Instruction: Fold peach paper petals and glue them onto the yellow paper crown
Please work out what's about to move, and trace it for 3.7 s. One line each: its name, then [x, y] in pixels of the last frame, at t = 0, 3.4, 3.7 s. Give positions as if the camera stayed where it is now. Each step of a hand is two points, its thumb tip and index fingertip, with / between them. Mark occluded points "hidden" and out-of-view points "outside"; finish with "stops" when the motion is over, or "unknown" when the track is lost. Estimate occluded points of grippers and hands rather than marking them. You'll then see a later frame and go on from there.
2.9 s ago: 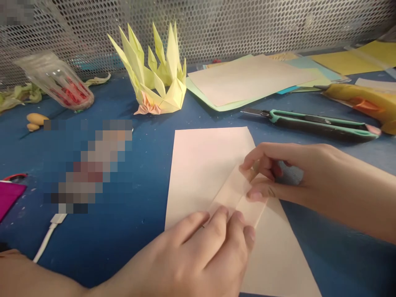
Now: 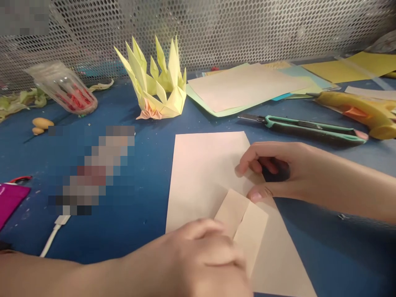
small folded peach paper: [238, 231] [237, 197] [234, 196]
left hand: [244, 295]/outside [221, 246]/[237, 237] unknown

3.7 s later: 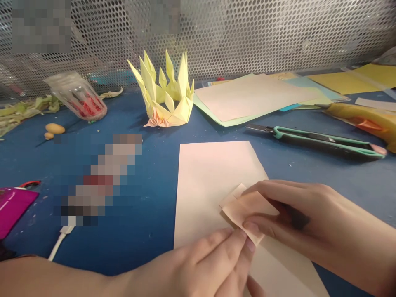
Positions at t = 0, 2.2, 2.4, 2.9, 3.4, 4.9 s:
small folded peach paper: [245, 213] [242, 207] [239, 205] [241, 205] [243, 207] [252, 206]
right hand: [245, 213]/[265, 224] [245, 206]/[231, 200] [250, 210]/[234, 199] [254, 203]/[269, 212] [258, 201]/[263, 209] unknown

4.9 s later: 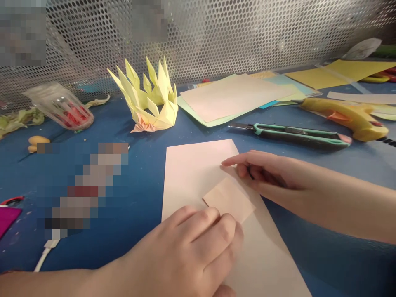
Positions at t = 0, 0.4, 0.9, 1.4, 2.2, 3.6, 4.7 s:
small folded peach paper: [230, 200] [227, 201] [227, 199] [231, 192] [215, 188] [222, 190] [212, 204]
left hand: [232, 272]/[241, 235] [235, 273]/[237, 238] [228, 260]/[228, 245] [206, 189]/[195, 178] [209, 190]/[227, 187] [246, 219]/[243, 206] [228, 208]/[230, 224]

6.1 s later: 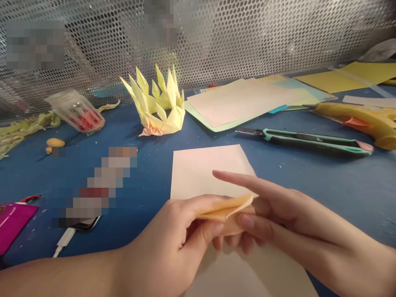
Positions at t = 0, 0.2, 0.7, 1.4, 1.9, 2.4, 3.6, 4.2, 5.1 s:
small folded peach paper: [229, 214] [230, 205] [230, 205] [223, 262] [222, 249] [231, 253] [225, 239] [223, 239] [229, 243]
left hand: [225, 221]/[251, 223] [215, 208]/[231, 209] [215, 205]/[217, 236] [217, 273]/[196, 265] [220, 211]/[202, 205] [211, 232]/[224, 245] outside/[235, 266] outside/[240, 268] outside/[240, 273]
right hand: [240, 212]/[213, 175] [234, 214]/[219, 223] [227, 223]/[235, 249] [270, 258]/[227, 278] [252, 271]/[244, 280] [256, 272]/[251, 296] [228, 236]/[233, 228] [231, 233]/[238, 233] [238, 269]/[227, 239]

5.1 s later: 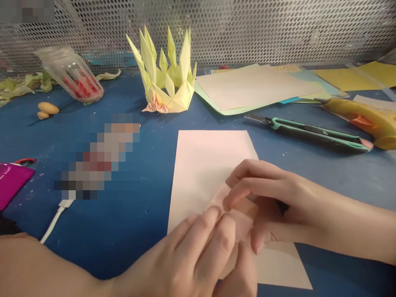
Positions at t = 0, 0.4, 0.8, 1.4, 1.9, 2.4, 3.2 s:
small folded peach paper: [234, 213] [235, 200] [240, 191] [230, 193] [229, 197] stops
left hand: [234, 273]/[242, 237] [212, 240]/[230, 211] [217, 244]/[231, 208] [220, 252]/[242, 216] [213, 244]/[240, 214] [217, 237]/[238, 209] [212, 236]/[236, 208]
right hand: [243, 233]/[232, 209] [264, 198]/[254, 206] [263, 223]/[253, 188] [264, 203]/[249, 210] [258, 206]/[250, 206] [254, 196]/[237, 189] [271, 196]/[244, 201]

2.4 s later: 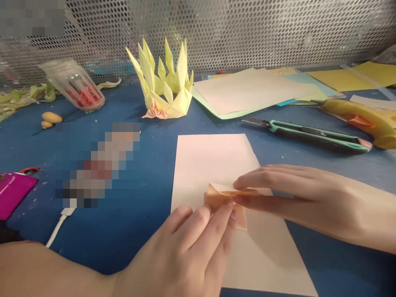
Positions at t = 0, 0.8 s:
right hand: [252, 201]/[236, 194] [268, 201]/[243, 206]

